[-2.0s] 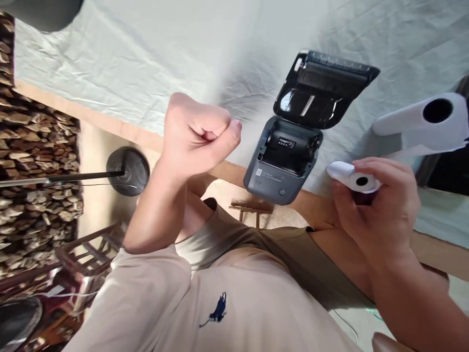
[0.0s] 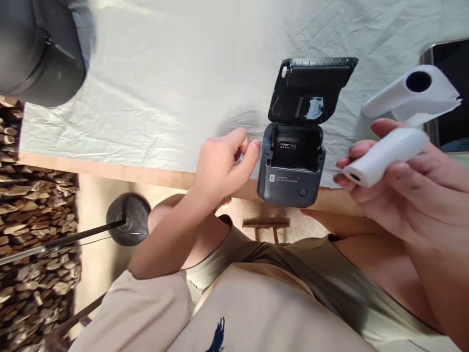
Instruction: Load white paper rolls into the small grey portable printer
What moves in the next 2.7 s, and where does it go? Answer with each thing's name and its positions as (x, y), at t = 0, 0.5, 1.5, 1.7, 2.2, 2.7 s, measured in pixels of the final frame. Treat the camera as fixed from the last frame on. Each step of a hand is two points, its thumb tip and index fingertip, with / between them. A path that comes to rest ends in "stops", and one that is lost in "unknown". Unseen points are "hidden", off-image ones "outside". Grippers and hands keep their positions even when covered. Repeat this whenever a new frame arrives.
small grey portable printer: (291, 165) (295, 167) (309, 174) (309, 159) (306, 151) (303, 154)
white paper roll with narrow core: (385, 156) (358, 150) hidden (418, 64) (321, 121) (307, 135)
left hand: (262, 140)/(240, 163) (289, 149)/(277, 153) (309, 103)/(311, 137) (298, 114)/(307, 115) (285, 106)/(285, 99) (282, 110)/(288, 98)
right hand: (376, 168)/(376, 127) (338, 159)/(341, 133) unknown

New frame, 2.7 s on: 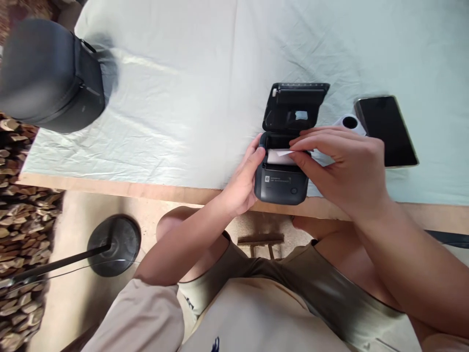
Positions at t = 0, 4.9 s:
white paper roll with narrow core: (282, 156) (296, 163)
left hand: (264, 140)/(269, 130) (279, 151)/(290, 151)
right hand: (292, 150)/(291, 159) (307, 155)/(314, 156)

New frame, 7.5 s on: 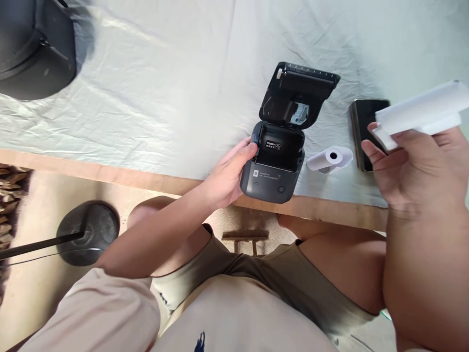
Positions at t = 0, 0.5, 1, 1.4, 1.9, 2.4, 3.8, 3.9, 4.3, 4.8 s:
small grey portable printer: (273, 163) (277, 164) (272, 173) (270, 175) (271, 175) (270, 177) (277, 177) (276, 178) (274, 175) (280, 171)
white paper roll with wide core: (421, 110) (421, 143) (294, 163) (293, 165) (292, 165) (290, 174) (298, 158) (295, 160) (281, 169) (285, 175)
left hand: (260, 136)/(267, 142) (268, 140)/(272, 145) (273, 148)/(274, 146) (274, 152)/(275, 148) (276, 153)/(277, 147) (277, 154)/(276, 147) (278, 157)/(279, 147) (278, 157)/(280, 148) (270, 154)/(274, 147) (282, 189)/(273, 140)
right hand: (373, 137)/(401, 112) (357, 174)/(421, 140) (301, 162)/(314, 173) (301, 167)/(303, 167) (303, 165)/(302, 170) (298, 178)/(298, 176) (291, 163)/(315, 167) (289, 165)/(309, 165) (284, 185)/(283, 176) (298, 196)/(298, 177)

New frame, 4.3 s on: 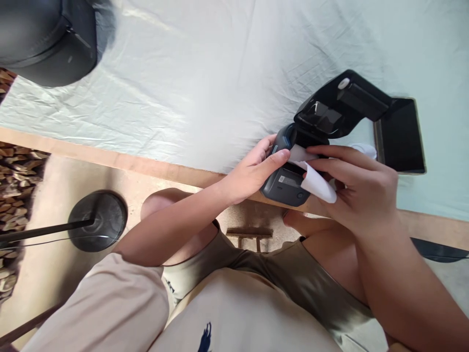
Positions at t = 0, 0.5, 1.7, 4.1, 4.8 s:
small grey portable printer: (292, 168) (298, 165) (302, 170) (298, 166) (296, 167)
white paper roll with narrow core: (364, 152) (364, 152) (364, 152) (364, 152) (349, 158)
white paper roll with wide core: (304, 159) (305, 167) (294, 201) (393, 132) (393, 136)
left hand: (292, 145)/(291, 140) (301, 181)/(290, 133) (299, 178)/(296, 146) (294, 138)/(294, 147) (293, 139)/(295, 144)
right hand: (302, 178)/(302, 169) (319, 188)/(320, 169) (296, 181)/(297, 163) (360, 148)/(397, 119) (332, 159)/(340, 142)

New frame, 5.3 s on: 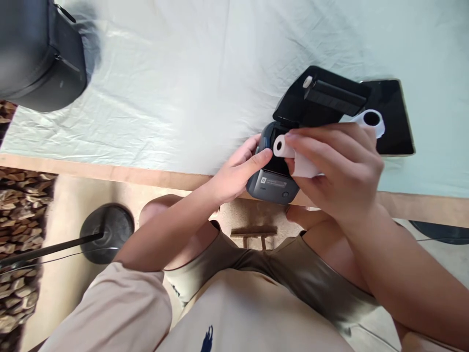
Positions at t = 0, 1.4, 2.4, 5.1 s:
small grey portable printer: (275, 166) (285, 163) (282, 160) (281, 160)
white paper roll with narrow core: (295, 152) (278, 193) (284, 169) (332, 154)
left hand: (277, 144)/(279, 141) (278, 170)/(275, 135) (266, 135)/(276, 134) (274, 142)/(271, 126)
right hand: (293, 150)/(287, 144) (285, 177)/(297, 132) (304, 163)/(321, 145) unknown

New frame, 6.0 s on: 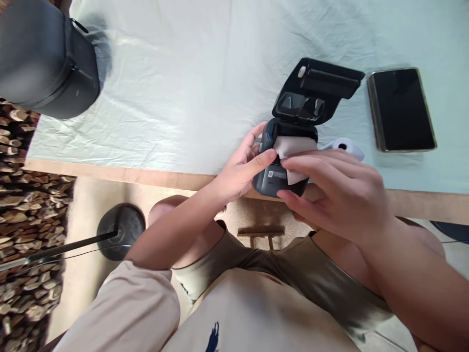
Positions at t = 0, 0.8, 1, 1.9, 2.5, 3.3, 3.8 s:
small grey portable printer: (284, 160) (289, 159) (290, 162) (292, 167) (291, 170) (288, 170) (292, 169)
white paper roll with wide core: (295, 150) (291, 159) (293, 161) (281, 201) (280, 196) (297, 163) (296, 163)
left hand: (279, 143)/(273, 122) (290, 171)/(270, 121) (282, 165)/(273, 123) (281, 178)/(280, 130) (265, 132)/(281, 144) (283, 153)/(287, 138) (287, 148)/(285, 139)
right hand: (280, 184)/(282, 176) (327, 163)/(340, 135) (311, 160)/(345, 103) (300, 180)/(311, 140) (291, 186)/(300, 144) (304, 169)/(299, 158) (305, 166)/(295, 147)

